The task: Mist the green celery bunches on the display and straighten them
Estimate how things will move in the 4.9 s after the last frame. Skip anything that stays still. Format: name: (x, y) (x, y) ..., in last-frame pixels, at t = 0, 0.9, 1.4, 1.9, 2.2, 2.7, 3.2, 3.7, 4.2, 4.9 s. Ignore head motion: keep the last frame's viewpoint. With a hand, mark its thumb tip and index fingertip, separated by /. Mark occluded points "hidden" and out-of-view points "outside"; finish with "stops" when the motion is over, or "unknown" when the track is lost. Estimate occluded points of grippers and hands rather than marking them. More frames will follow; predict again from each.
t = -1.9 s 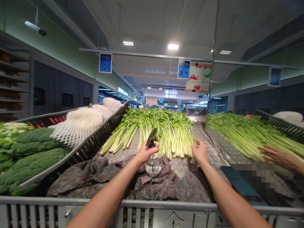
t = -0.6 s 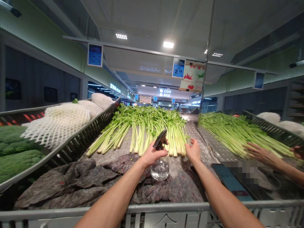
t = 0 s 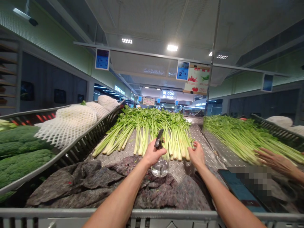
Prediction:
clear spray bottle with black trigger: (160, 160) (148, 155) (142, 158) (143, 158) (143, 159) (142, 158) (141, 158) (141, 158) (140, 156) (138, 155)
left hand: (166, 150)/(165, 142) (154, 145)/(153, 138) (149, 148)/(148, 140) (149, 148)/(148, 141) (148, 149)/(147, 141) (148, 148)/(148, 141) (147, 148)/(146, 140) (146, 147)/(145, 140) (146, 146)/(146, 139) (143, 146)/(143, 138)
right hand: (190, 147)/(193, 142) (189, 147)/(192, 142) (186, 149)/(189, 142) (186, 149)/(189, 143) (185, 149)/(188, 143) (185, 149)/(188, 143) (185, 149)/(188, 143) (184, 149)/(188, 143) (184, 149)/(187, 142) (173, 148)/(174, 139)

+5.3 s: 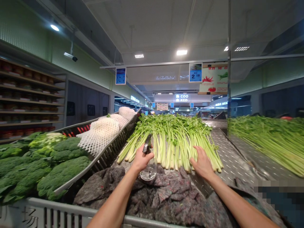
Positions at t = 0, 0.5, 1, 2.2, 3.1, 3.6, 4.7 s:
clear spray bottle with black trigger: (148, 164) (142, 163) (143, 163) (156, 167) (161, 172) (161, 172) (183, 165)
left hand: (153, 153)/(153, 148) (145, 150)/(143, 147) (146, 151)/(143, 148) (160, 158)/(160, 151) (168, 163)/(168, 154) (168, 160)/(167, 153) (189, 158)/(184, 142)
right hand: (193, 157)/(193, 147) (194, 158)/(193, 148) (194, 159)/(194, 149) (193, 159)/(192, 150) (193, 160)/(192, 151) (192, 159)/(191, 149) (179, 153)/(178, 145)

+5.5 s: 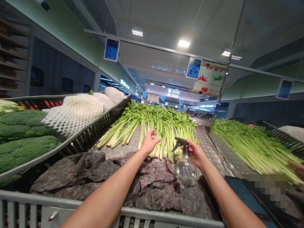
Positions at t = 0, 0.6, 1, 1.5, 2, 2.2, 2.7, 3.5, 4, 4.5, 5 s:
clear spray bottle with black trigger: (175, 157) (179, 158) (191, 152) (193, 153) (190, 154) (187, 155) (170, 145) (163, 151) (157, 151) (143, 161) (134, 172)
left hand: (161, 141)/(158, 134) (184, 171)/(184, 162) (164, 139)/(159, 131) (144, 126)/(140, 121) (140, 126)/(137, 121) (128, 127)/(126, 122) (128, 130)/(127, 124) (126, 129)/(125, 124) (115, 126)/(115, 121) (110, 127)/(112, 123) (111, 126)/(113, 121)

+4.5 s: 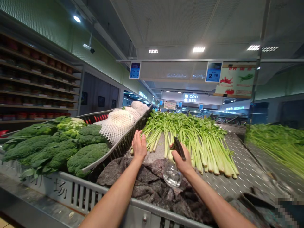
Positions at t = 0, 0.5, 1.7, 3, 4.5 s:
clear spray bottle with black trigger: (174, 167) (167, 176) (188, 150) (201, 154) (220, 159)
left hand: (143, 135)/(142, 131) (143, 134)/(143, 130) (158, 134)/(157, 129) (159, 137)/(157, 133) (161, 138)/(159, 133)
right hand: (173, 150)/(171, 146) (165, 155)/(163, 152) (190, 137)/(190, 134) (203, 140)/(202, 136) (222, 143)/(222, 141)

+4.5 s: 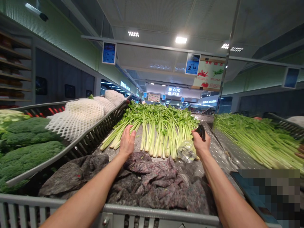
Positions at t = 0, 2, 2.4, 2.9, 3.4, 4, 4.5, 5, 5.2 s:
clear spray bottle with black trigger: (191, 147) (200, 151) (200, 156) (186, 143) (186, 147) (187, 149) (193, 148) (191, 149) (189, 150)
left hand: (134, 131)/(133, 125) (201, 153)/(198, 142) (160, 131)/(156, 123) (188, 159)/(178, 139) (189, 161)/(179, 141) (186, 159)/(177, 141) (183, 154)/(179, 141) (165, 136)/(161, 130) (166, 137)/(162, 131)
right hand: (193, 131)/(194, 130) (203, 137)/(203, 135) (202, 139)/(202, 135) (186, 130)/(186, 128) (185, 135)/(185, 132) (189, 136)/(190, 132) (196, 134)/(196, 132) (191, 135)/(191, 133) (190, 137)/(190, 133)

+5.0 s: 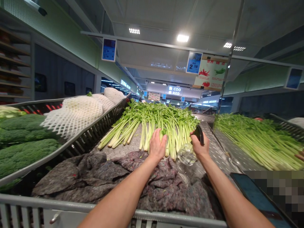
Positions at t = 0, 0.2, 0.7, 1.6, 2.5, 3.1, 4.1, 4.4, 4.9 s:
clear spray bottle with black trigger: (190, 149) (189, 150) (190, 149) (181, 155) (181, 157) (166, 140) (160, 152) (158, 153) (142, 147)
left hand: (164, 135)/(161, 129) (165, 136)/(162, 130) (168, 138)/(164, 130) (165, 136)/(162, 129) (142, 128)/(141, 121) (132, 127)/(132, 122) (132, 128)/(132, 123) (129, 126)/(129, 120) (121, 120)/(121, 115)
right hand: (192, 135)/(191, 133) (190, 136)/(190, 133) (192, 135)/(192, 132) (179, 141)/(178, 138) (180, 141)/(178, 138) (166, 124)/(166, 122) (161, 136)/(160, 133) (159, 135)/(160, 133) (143, 128)/(144, 128)

